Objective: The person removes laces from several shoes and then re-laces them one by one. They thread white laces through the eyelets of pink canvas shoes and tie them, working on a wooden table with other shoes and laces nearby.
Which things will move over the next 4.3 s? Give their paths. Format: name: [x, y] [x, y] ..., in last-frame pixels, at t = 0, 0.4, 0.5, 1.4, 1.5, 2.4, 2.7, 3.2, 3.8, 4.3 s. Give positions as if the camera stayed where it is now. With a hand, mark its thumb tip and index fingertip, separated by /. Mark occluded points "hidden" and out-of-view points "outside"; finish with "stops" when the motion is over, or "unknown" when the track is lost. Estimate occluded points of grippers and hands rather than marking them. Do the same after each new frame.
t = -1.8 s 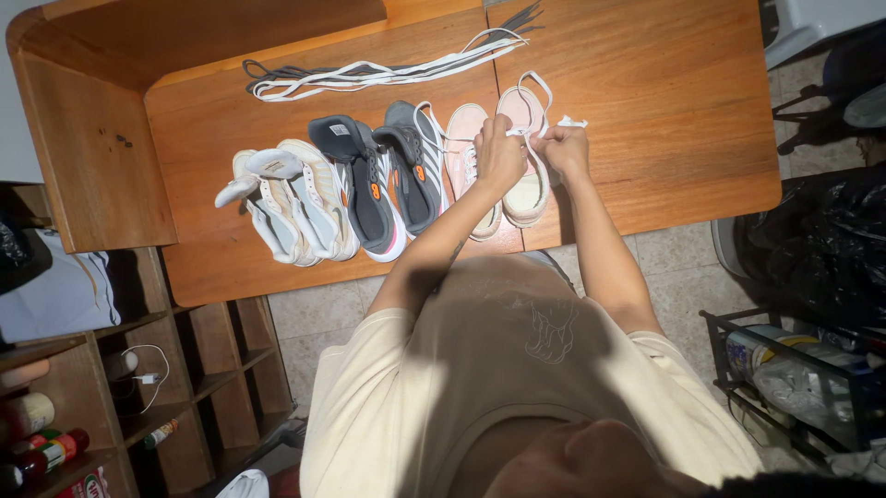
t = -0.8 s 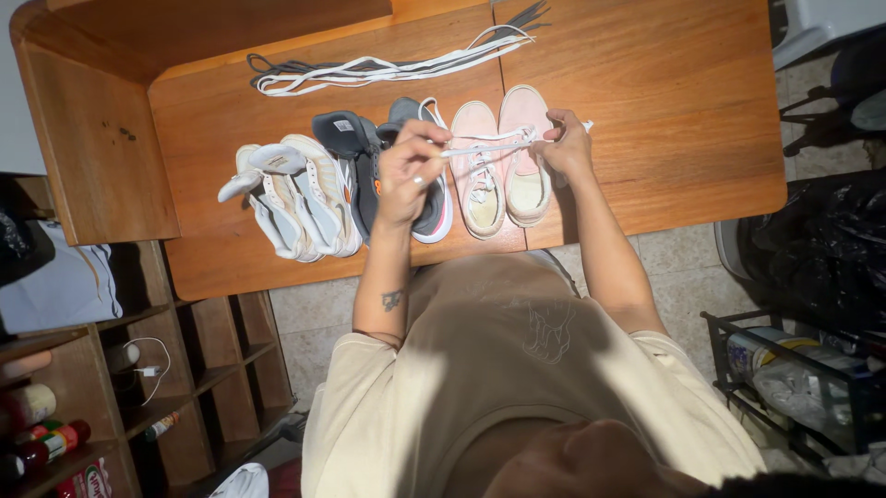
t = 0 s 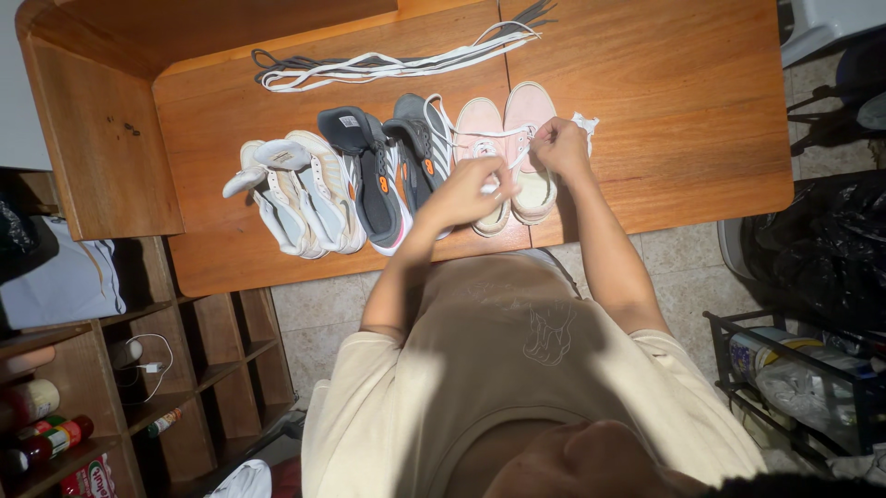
white shoelace: [515, 140] [524, 138] [525, 137] [524, 138] [524, 138] [523, 137] [522, 130] [526, 132] stops
left hand: [514, 190]/[505, 185] [527, 161]/[518, 148] [527, 161]/[517, 149] [522, 165]/[511, 157] [520, 162]/[512, 158] [516, 171]/[511, 171] [518, 167]/[514, 163] [520, 166]/[516, 163] [519, 173]/[515, 170] [516, 166]/[513, 169]
right hand: [536, 140]/[541, 139] [545, 137]/[542, 135] [546, 139]/[541, 138] [542, 141]/[542, 137] [542, 138]/[545, 138] [540, 138]/[540, 136] [545, 128]/[548, 131] [544, 135]/[543, 127] [551, 131]/[553, 130] [543, 158]/[557, 150]

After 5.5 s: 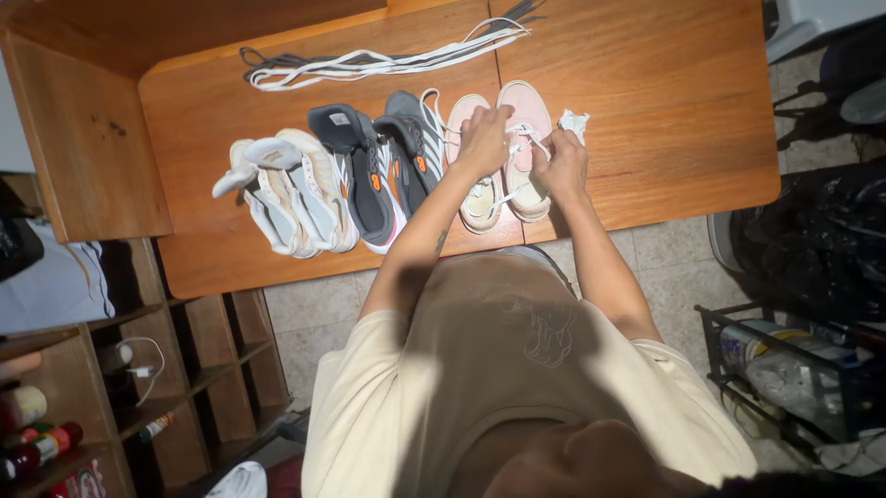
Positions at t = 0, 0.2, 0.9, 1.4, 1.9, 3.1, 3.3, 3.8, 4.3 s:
white shoelace: [521, 136] [518, 135] [440, 129] [491, 137] [504, 141] [534, 144] [535, 140] [552, 124] [612, 100]
left hand: [509, 135]/[510, 113] [502, 141]/[506, 129] [262, 131]/[259, 124] [437, 124]/[440, 118] [507, 132]/[500, 136] [518, 153]/[498, 152] [523, 160]/[497, 155] [530, 155]/[503, 150] [516, 154]/[497, 144]
right hand: [537, 150]/[546, 146] [536, 150]/[546, 145] [532, 149]/[542, 144] [530, 147]/[524, 140] [521, 152]/[517, 143] [611, 130]/[611, 134] [635, 100]/[634, 105] [731, 14]/[725, 31] outside/[864, 13]

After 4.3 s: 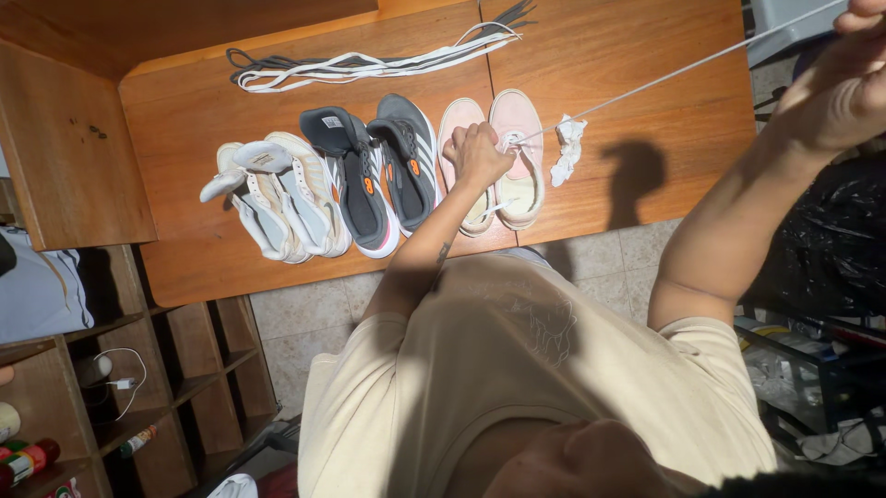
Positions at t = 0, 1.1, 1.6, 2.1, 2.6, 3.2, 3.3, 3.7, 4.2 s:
white shoelace: [609, 102] [493, 144] [517, 141] [518, 142] [521, 144] [519, 142] [516, 142] [501, 142] [484, 145]
left hand: [513, 155]/[494, 144] [366, 109]/[367, 100] [525, 163]/[515, 156] [530, 167]/[519, 159] [522, 169]/[524, 155] [519, 167]/[519, 162] [517, 167]/[520, 163] [483, 129]/[484, 129] [408, 144]/[413, 148]
right hand: outside/[855, 22] [590, 115]/[585, 110] [538, 157]/[538, 152] [539, 159]/[538, 155] [535, 154]/[534, 150] [529, 167]/[536, 141] [529, 166]/[539, 136] [525, 168]/[539, 134] [521, 167]/[532, 144]

